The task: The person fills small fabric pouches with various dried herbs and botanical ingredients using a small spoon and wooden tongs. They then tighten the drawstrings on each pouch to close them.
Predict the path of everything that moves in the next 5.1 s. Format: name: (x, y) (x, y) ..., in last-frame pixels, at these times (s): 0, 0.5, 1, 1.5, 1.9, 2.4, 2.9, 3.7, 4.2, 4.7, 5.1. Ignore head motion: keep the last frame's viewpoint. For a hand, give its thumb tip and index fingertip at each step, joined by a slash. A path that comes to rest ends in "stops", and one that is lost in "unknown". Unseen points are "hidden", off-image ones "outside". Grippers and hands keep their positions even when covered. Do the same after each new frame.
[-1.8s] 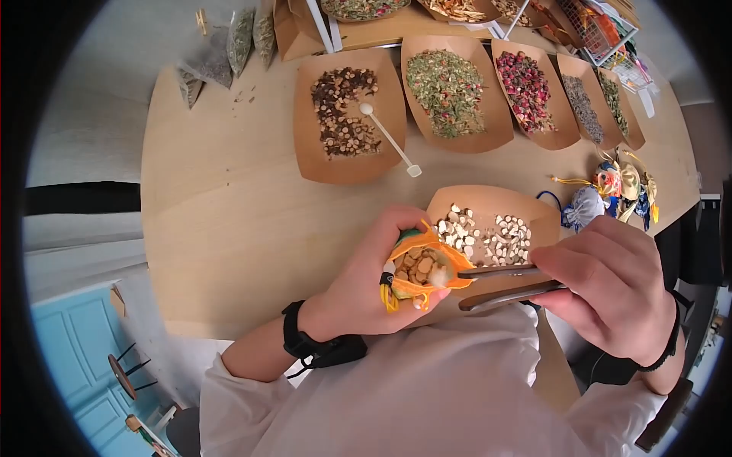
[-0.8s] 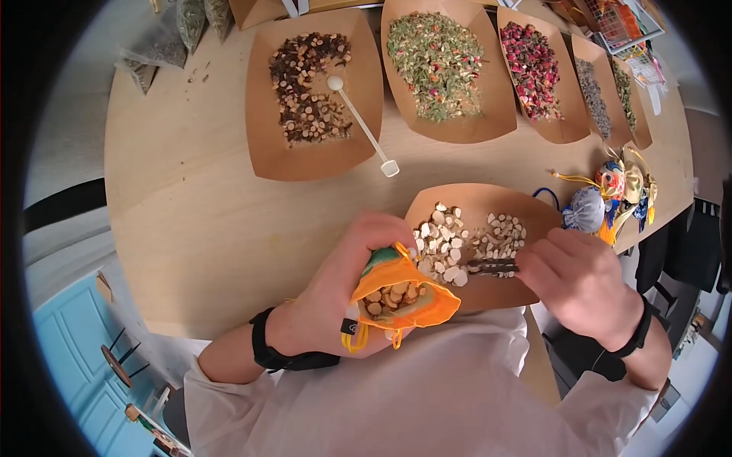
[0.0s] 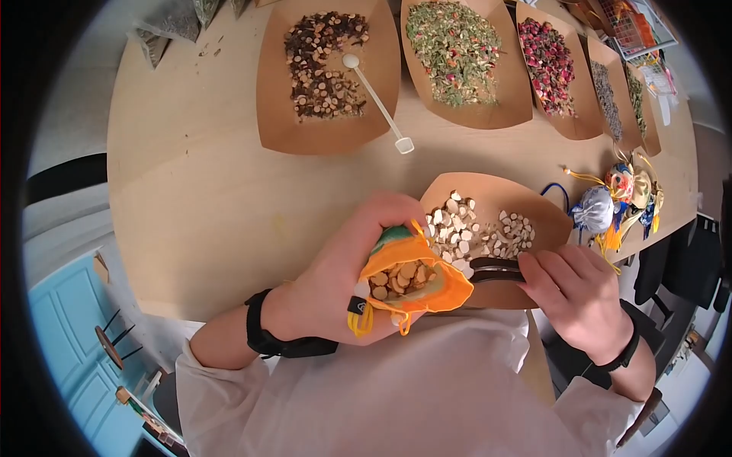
dark wooden tongs: (503, 270) (491, 267) (492, 276) (482, 280) (489, 277) (515, 327) (519, 277) (499, 254) (532, 324) (569, 261) (554, 250)
left hand: (413, 312)/(425, 226) (427, 306)/(426, 227) (427, 297)/(428, 231) (421, 296)/(428, 234) (430, 306)/(430, 231) (431, 313)/(433, 241) unknown
right hand: (541, 287)/(531, 260) (527, 285)/(521, 264) (526, 293)/(524, 276) (519, 295)/(512, 275) (518, 294)/(514, 275) (531, 334)/(555, 314) (544, 293)/(549, 281) (533, 278)/(529, 261) (539, 338)/(563, 319) (557, 284)/(577, 252) (553, 261)/(567, 245)

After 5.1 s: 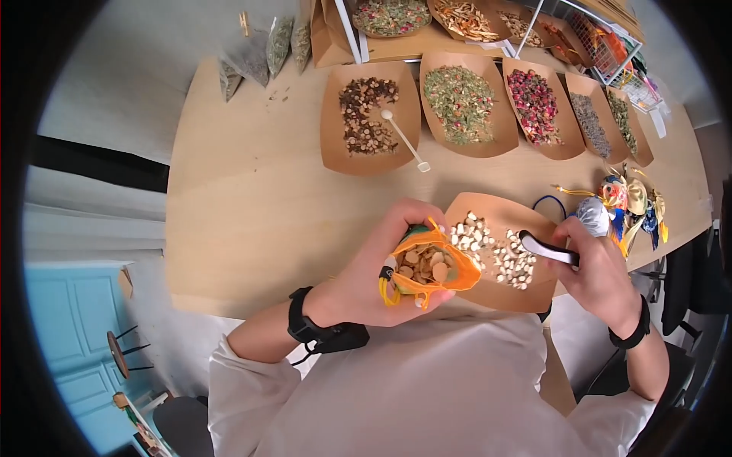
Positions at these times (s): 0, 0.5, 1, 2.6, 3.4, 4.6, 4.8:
dark wooden tongs: (552, 250) (564, 222) (492, 275) (491, 260) (478, 261) (538, 231) (529, 257)
paper tray of white root slices: (498, 251) (505, 246) (532, 250) stops
right hand: (553, 261)/(562, 243) (569, 239)/(578, 221) (515, 277)/(534, 286) (525, 276)/(532, 266) (509, 274)/(519, 270) (563, 252)/(576, 241) (561, 271)/(564, 260)

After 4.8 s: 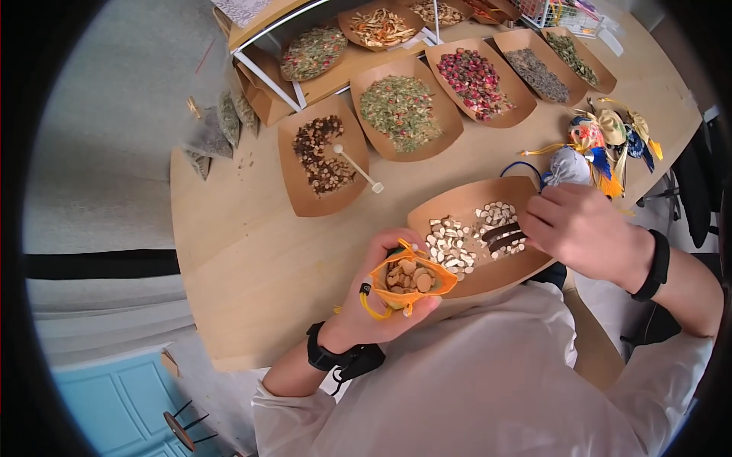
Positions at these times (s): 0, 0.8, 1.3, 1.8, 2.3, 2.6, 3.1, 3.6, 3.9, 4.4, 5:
dark wooden tongs: (507, 234) (469, 242) (478, 214) (467, 234) (481, 206) (457, 237) (498, 225) (483, 241) (475, 244) (467, 244) (468, 262)
right hand: (546, 236)/(543, 225) (510, 245)/(510, 235) (507, 213)/(511, 199) (490, 228)/(499, 219) (512, 212)/(519, 192) (497, 246)/(493, 212) (524, 226)/(526, 213) (503, 247)/(515, 232) (495, 252)/(505, 239) (490, 249)/(499, 235) (504, 267)/(515, 243)

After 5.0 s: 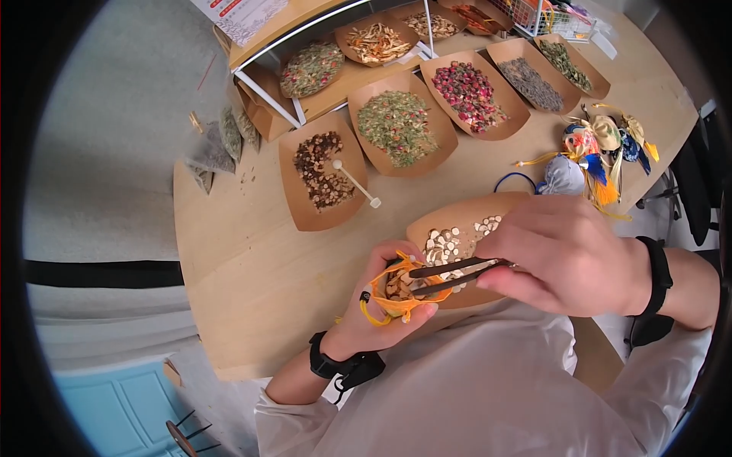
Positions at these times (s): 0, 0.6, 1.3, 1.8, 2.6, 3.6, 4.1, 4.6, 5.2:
dark wooden tongs: (461, 273) (480, 268) (465, 257) (463, 257) (473, 237) (489, 288) (467, 281) (452, 278) (496, 250)
right hand: (495, 277)/(505, 254) (514, 270)/(515, 261) (501, 261)/(501, 250) (499, 261)/(499, 250) (506, 263)/(516, 238) (526, 291)/(527, 282) (502, 281)/(505, 274) (486, 278)/(492, 274) (528, 263)/(532, 237)

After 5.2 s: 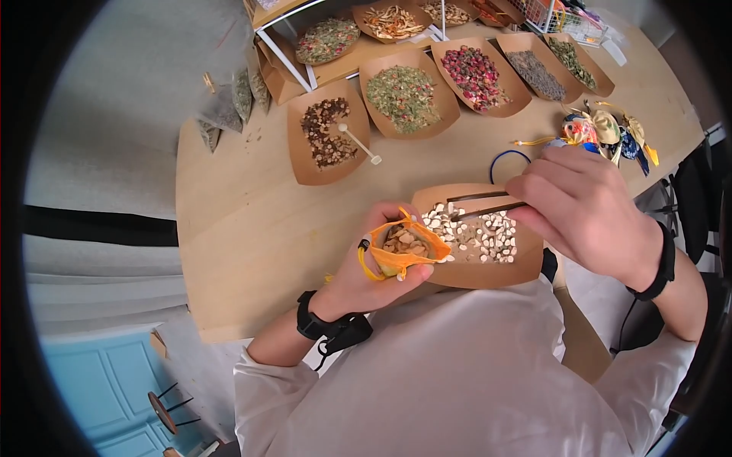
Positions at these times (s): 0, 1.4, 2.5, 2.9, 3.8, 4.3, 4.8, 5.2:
orange and green drawstring pouch: (405, 243) (376, 248) (399, 308) (437, 336) (401, 319) (407, 312) stops
dark wooden tongs: (489, 203) (512, 163) (477, 358) (466, 390) (507, 200) (484, 199) (477, 204) (487, 197)
left hand: (427, 274)/(412, 219) (404, 273)/(381, 214) (419, 338)/(419, 273) (438, 382)/(473, 296) (417, 344)/(417, 278) (419, 329)/(419, 273) stops
right hand: (521, 221)/(525, 192) (521, 174)/(524, 163) (494, 327)/(451, 309) (487, 362)/(469, 345) (537, 205)/(529, 188) (525, 204)/(511, 188) (516, 208)/(496, 187) (523, 201)/(501, 181)

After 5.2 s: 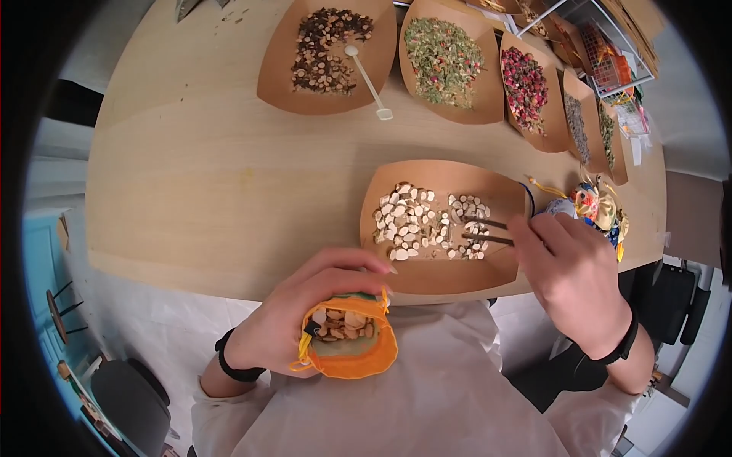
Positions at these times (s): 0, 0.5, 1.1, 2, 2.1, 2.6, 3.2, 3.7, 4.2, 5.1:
orange and green drawstring pouch: (350, 335) (351, 335) (352, 335) (348, 317) (351, 319) (351, 324) hidden hidden (354, 322) (353, 321)
dark wooden tongs: (492, 231) (481, 237) (466, 239) (455, 338) (434, 346) (454, 247) (451, 244) (435, 358) (428, 258) (434, 255)
left hand: (354, 356)/(383, 292) (355, 356)/(385, 290) (355, 356)/(387, 291) (358, 363)/(367, 267) (363, 357)/(369, 267) (359, 357)/(370, 277) unknown
right hand: (526, 256)/(521, 225) (519, 256)/(513, 232) (512, 265)/(506, 243) (497, 344)/(485, 311) (471, 355)/(467, 321) (497, 267)/(486, 239) (500, 274)/(489, 247) (482, 368)/(477, 332) (484, 281)/(471, 251) (482, 276)/(470, 243)

